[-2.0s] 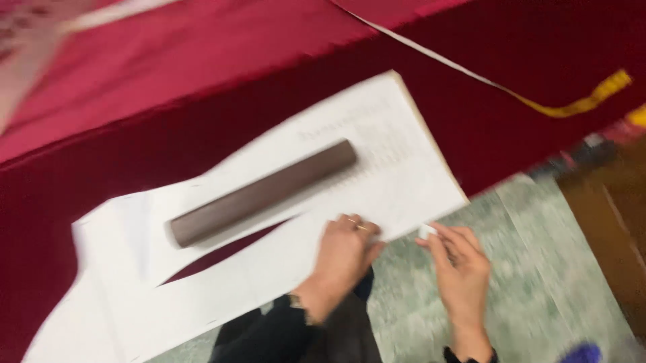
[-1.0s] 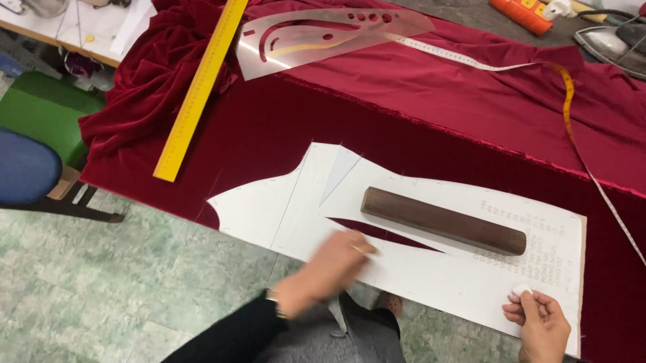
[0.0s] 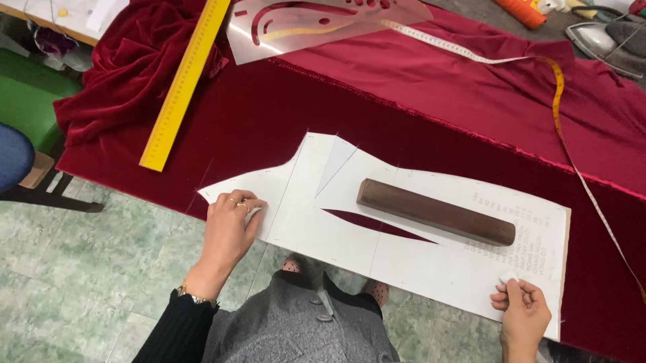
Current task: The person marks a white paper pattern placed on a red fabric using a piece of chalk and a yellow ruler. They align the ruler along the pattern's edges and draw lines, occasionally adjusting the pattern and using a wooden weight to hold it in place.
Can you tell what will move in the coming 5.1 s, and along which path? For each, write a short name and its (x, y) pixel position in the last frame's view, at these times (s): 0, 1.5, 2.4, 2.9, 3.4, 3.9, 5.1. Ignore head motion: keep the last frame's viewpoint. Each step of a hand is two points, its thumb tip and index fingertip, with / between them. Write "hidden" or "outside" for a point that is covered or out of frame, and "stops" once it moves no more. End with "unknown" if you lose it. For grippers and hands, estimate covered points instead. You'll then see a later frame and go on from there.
white tailor's chalk: (507, 277) (506, 280) (507, 280) (520, 281) (495, 263) (502, 277) (508, 256)
left hand: (261, 213)/(263, 205) (253, 206)/(259, 201) (251, 241)/(262, 224) (257, 243)/(263, 225) (257, 227)/(264, 211) (388, 221)/(403, 203) (414, 225)/(432, 198)
right hand: (512, 280)/(514, 284) (512, 279)/(514, 284) (513, 279)/(517, 284) (523, 278)/(525, 283) (493, 267)/(499, 266) (501, 280)/(501, 271) (511, 260)/(509, 258)

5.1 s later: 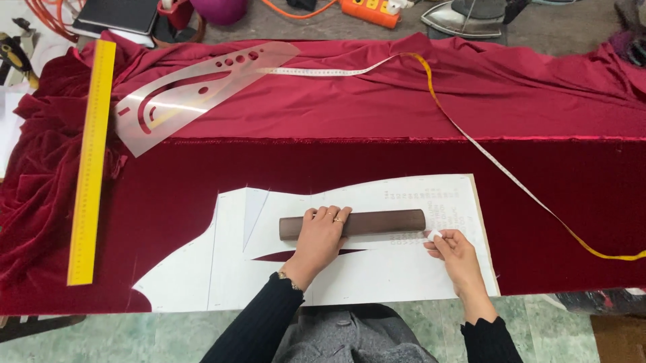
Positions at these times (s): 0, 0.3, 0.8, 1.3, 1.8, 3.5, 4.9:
brown wooden weight: (352, 224) (353, 224) (350, 225) (347, 225) (344, 227) (258, 57) (270, 68)
white tailor's chalk: (434, 235) (434, 236) (433, 237) (460, 224) (454, 221) (439, 230) (443, 225)
left hand: (340, 241)/(347, 211) (341, 241)/(347, 211) (343, 242)/(347, 211) (345, 243)/(347, 210) (344, 244)/(345, 215) (267, 76)/(250, 53) (179, 312)/(152, 310)
right hand: (437, 238)/(436, 236) (437, 238)/(435, 236) (435, 239)/(435, 235) (462, 224)/(463, 223) (458, 220)/(456, 220) (442, 232)/(440, 235) (448, 225)/(448, 226)

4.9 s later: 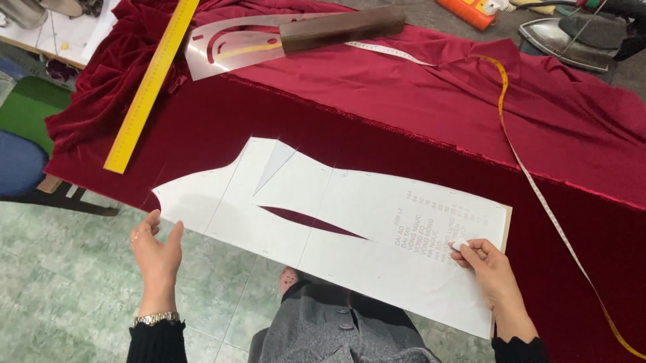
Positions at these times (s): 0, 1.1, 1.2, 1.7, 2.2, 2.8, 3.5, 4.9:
white paper pattern: (328, 217) (326, 216) (326, 216) (323, 216) (321, 217) (315, 215) stops
white tailor's chalk: (457, 245) (457, 246) (460, 244) (459, 243) (462, 239) (341, 222) (350, 217) (354, 213)
left hand: (178, 224)/(158, 213) (205, 207)/(207, 197) (222, 210)/(226, 200) (238, 212)/(240, 203) (239, 210)/(240, 204) (236, 213)/(237, 201) (236, 212)/(238, 201) (241, 210)/(242, 205)
right hand: (463, 247)/(462, 248) (461, 246)/(462, 246) (461, 247)/(462, 247) (461, 247)/(462, 247) (461, 240)/(461, 243) (342, 223)/(344, 219) (350, 222)/(352, 212) (354, 212)/(355, 218)

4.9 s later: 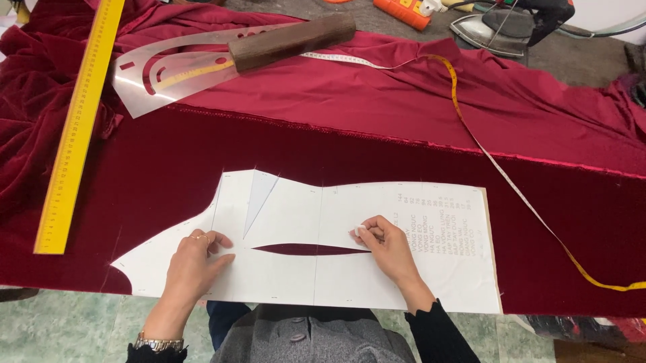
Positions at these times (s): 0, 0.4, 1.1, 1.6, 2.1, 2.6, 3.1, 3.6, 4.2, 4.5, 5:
white tailor's chalk: (358, 230) (357, 231) (325, 218) stops
right hand: (359, 229)/(361, 235) (358, 229)/(359, 235) (323, 219)/(320, 197) (322, 222)/(320, 207) (320, 223)/(321, 216) (321, 223)/(322, 220) stops

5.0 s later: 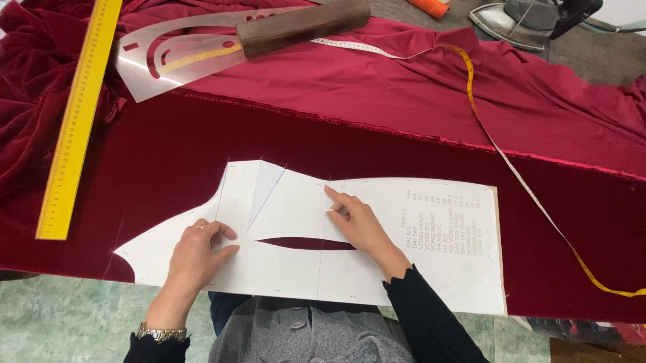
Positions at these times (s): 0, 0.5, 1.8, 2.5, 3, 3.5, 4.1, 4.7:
yellow straight ruler: (82, 106) (82, 106) (82, 106) (82, 106) (82, 106) (82, 106) (82, 79) (106, 98)
white tailor's chalk: (331, 209) (331, 209) (330, 212) (331, 213) (330, 215) (332, 215) (338, 207) (403, 179)
left hand: (233, 251)/(230, 239) (231, 252)/(230, 239) (170, 235)/(151, 224) (167, 236)/(159, 236) (167, 233)/(162, 239) (165, 235)/(160, 240) (97, 184)/(46, 161) (95, 247)/(62, 222)
right hand: (328, 214)/(332, 213) (328, 215)/(331, 214) (330, 214)/(326, 190) (330, 215)/(326, 191) (330, 216)/(324, 197) (332, 217)/(331, 207) (341, 208)/(339, 213) (405, 181)/(404, 181)

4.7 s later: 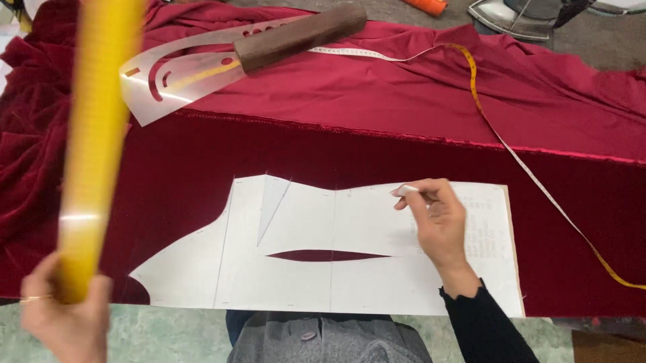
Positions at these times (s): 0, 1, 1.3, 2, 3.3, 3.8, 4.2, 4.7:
yellow straight ruler: (99, 131) (434, 216) (433, 215) (431, 204) (410, 198) (414, 199) (416, 199) (436, 203)
white tailor's chalk: (405, 191) (443, 213) (442, 214) (440, 203) (316, 186) (317, 194) (351, 188) (393, 180)
left hand: (102, 274)/(68, 253) (340, 235)/(337, 211) (342, 230)/(338, 207) (341, 227)/(338, 203) (341, 226)/(340, 203) (340, 226)/(339, 203) (340, 226)/(339, 204) (350, 216)/(352, 204)
right hand: (407, 192)/(406, 192) (444, 213)/(445, 217) (442, 213)/(442, 217) (441, 204)/(442, 205) (317, 180)/(319, 183) (321, 186)/(330, 186) (332, 170)/(336, 173) (396, 184)/(394, 178)

